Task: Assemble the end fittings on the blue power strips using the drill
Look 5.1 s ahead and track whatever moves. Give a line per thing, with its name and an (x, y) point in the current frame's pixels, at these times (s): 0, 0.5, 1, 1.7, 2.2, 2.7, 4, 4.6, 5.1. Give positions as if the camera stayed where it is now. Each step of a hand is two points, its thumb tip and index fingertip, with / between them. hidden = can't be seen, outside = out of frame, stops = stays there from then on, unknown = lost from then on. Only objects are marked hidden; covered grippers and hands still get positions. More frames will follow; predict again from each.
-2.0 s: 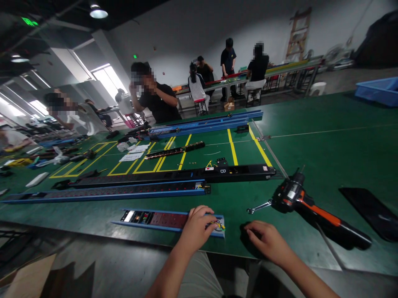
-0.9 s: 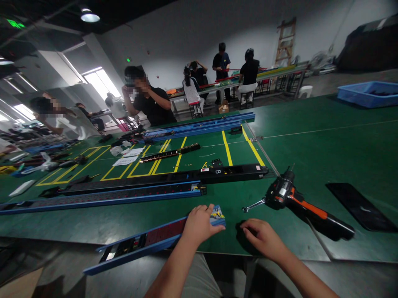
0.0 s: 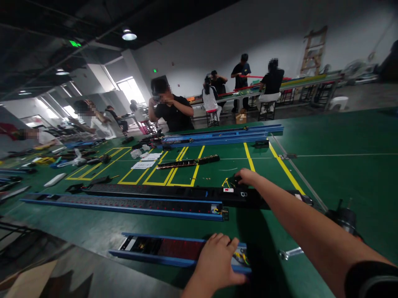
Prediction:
short blue power strip: (182, 251) (179, 252) (181, 267) (187, 267) (187, 269) (185, 268) (183, 271) (183, 271) (179, 274)
black and orange cordless drill: (342, 222) (342, 222) (342, 222) (342, 222) (342, 222) (342, 222) hidden (361, 252) outside
black metal end plate: (234, 180) (266, 206) outside (269, 295) (274, 296) (283, 288) (299, 292) stops
left hand: (248, 283)/(238, 239) (250, 287)/(239, 242) outside/(247, 260) outside/(251, 266) outside/(251, 265) outside/(251, 266) outside/(264, 296) outside (254, 297)/outside
right hand: (237, 175)/(238, 175) (266, 202)/(267, 208) (265, 287)/(278, 295) (267, 294)/outside (278, 288)/(284, 296) (282, 288)/(282, 293) unknown

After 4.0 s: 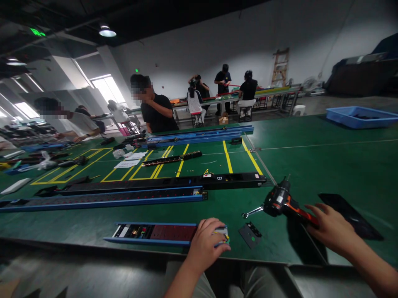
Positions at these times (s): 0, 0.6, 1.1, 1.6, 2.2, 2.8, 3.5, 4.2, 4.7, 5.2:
black and orange cordless drill: hidden (290, 206) (337, 241) (337, 263) (319, 249) (293, 232) (267, 230) (268, 227) stops
left hand: (230, 248)/(228, 239) (222, 241)/(224, 244) (221, 240)/(224, 243) (220, 242)/(224, 247) (220, 235)/(222, 237) (229, 249)/(224, 241) (221, 244)/(223, 244) (222, 249)/(222, 244) stops

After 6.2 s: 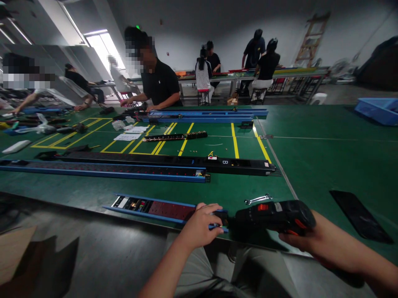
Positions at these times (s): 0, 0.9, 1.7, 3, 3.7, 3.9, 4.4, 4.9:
black and orange cordless drill: (277, 218) (247, 192) (265, 209) (266, 203) (266, 203) (265, 203) (267, 207) (267, 212)
right hand: (284, 234)/(281, 230) (244, 215)/(243, 211) (249, 222)/(245, 219) (245, 206)/(244, 205) (259, 217)/(257, 214) (260, 216)/(257, 214) (258, 215)/(253, 213) (257, 224)/(248, 223)

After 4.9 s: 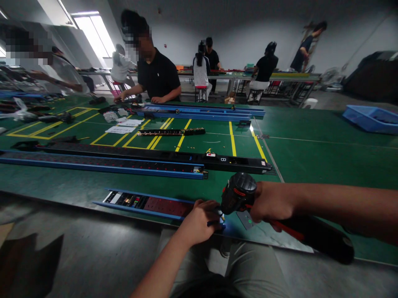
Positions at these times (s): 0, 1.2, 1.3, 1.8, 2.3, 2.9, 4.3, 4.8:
black and orange cordless drill: (271, 209) (303, 197) (300, 197) (297, 202) (311, 207) (311, 207) (298, 206) (298, 205)
right hand: (257, 220)/(249, 219) (309, 201)/(300, 194) (307, 200)/(297, 190) (306, 208)/(297, 194) (272, 215)/(265, 211) (228, 223)/(226, 227) (303, 214)/(299, 194) (299, 210)/(296, 196)

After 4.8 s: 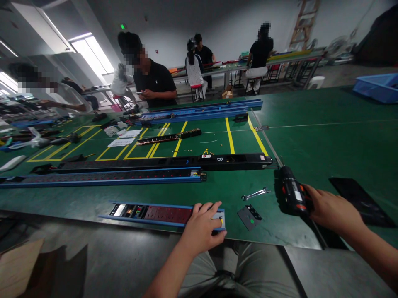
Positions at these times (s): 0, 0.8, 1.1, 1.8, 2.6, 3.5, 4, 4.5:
black and orange cordless drill: (303, 199) outside (378, 231) hidden (282, 221) (245, 192) (257, 209) (252, 203)
right hand: (305, 204)/(301, 188) outside/(381, 205) (392, 231)/(350, 221) unknown

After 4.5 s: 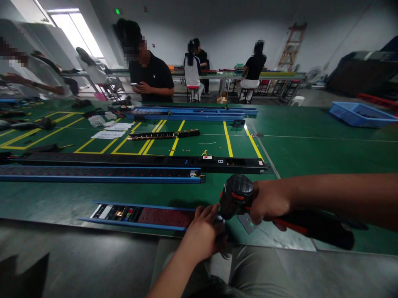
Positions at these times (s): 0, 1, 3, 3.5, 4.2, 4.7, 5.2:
black and orange cordless drill: (267, 207) (281, 171) (319, 206) stops
left hand: (224, 237)/(224, 228) (216, 233)/(223, 223) (218, 221)/(221, 224) (220, 221)/(223, 221) (216, 221)/(223, 223) stops
right hand: (261, 224)/(251, 223) (287, 190)/(280, 186) (293, 202)/(289, 193) (226, 217)/(221, 222) (221, 214)/(223, 220) (227, 221)/(221, 219) (225, 225)/(224, 231)

